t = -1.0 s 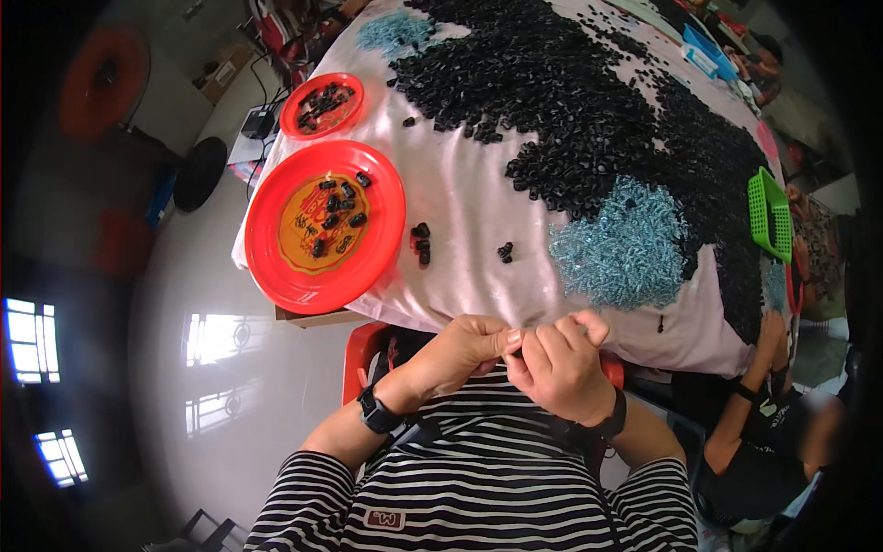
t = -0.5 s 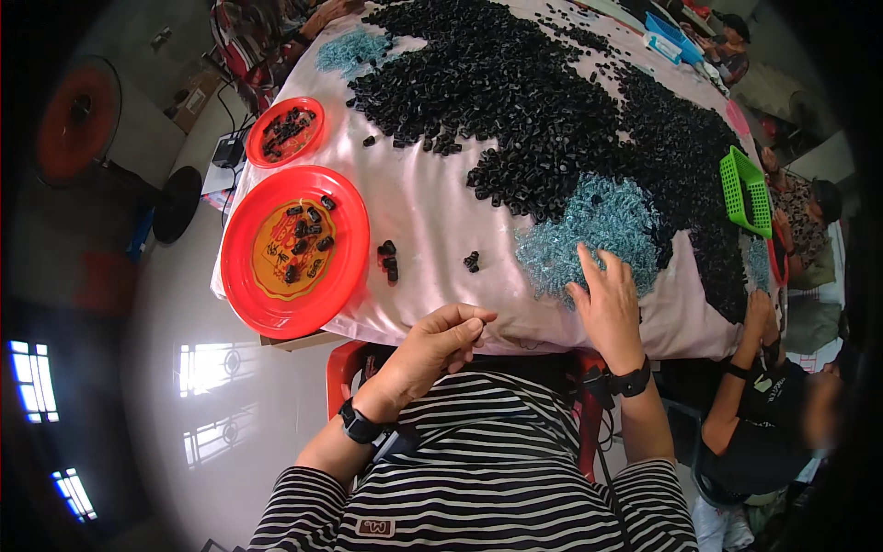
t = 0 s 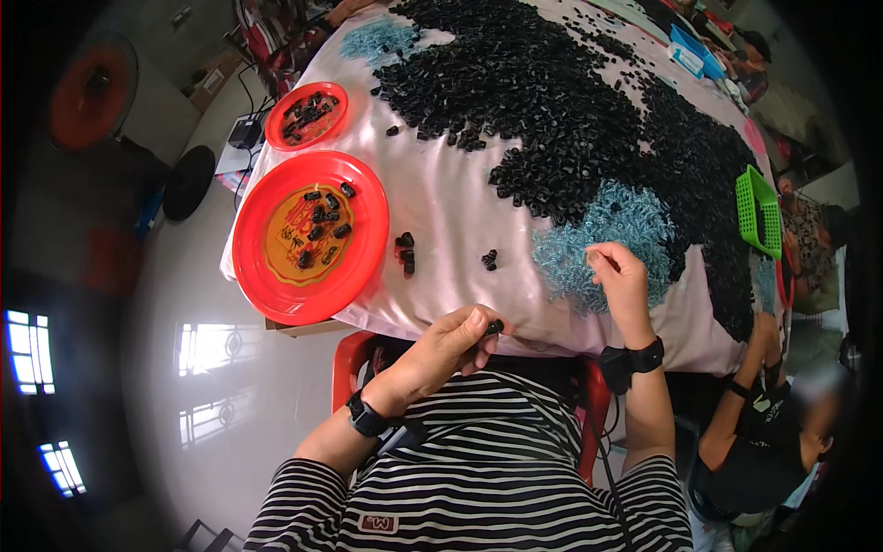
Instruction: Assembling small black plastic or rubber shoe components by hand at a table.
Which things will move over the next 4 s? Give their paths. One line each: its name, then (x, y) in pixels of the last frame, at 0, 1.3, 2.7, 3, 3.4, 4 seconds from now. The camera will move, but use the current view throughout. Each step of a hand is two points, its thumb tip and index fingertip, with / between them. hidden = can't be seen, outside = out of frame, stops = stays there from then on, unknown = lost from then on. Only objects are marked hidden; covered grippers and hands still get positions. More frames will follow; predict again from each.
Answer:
black cylindrical component: (494, 327) (258, 267) stops
small light blue pins: (590, 253) hidden hidden (526, 286) (509, 295) (511, 302)
left hand: (483, 310)/(508, 328) (429, 246)/(424, 213) (471, 275)/(467, 257) (495, 298)/(505, 291) stops
right hand: (591, 255)/(588, 253) (567, 267)/(564, 264) (551, 285)/(547, 276) (538, 289)/(532, 279) (520, 294)/(516, 284) (517, 298)/(518, 290)

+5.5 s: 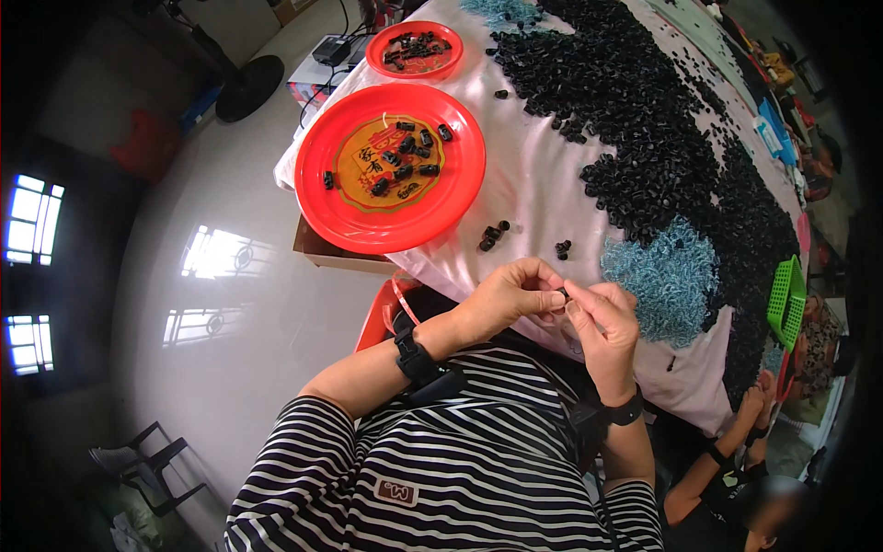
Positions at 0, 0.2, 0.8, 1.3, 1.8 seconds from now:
small black cap: (563, 255) (563, 255) (602, 289) (574, 291) (572, 292)
right hand: (577, 302)/(575, 285) (585, 279)/(585, 264) (579, 272)/(584, 265) (580, 297)/(582, 285) (571, 307)/(578, 285)

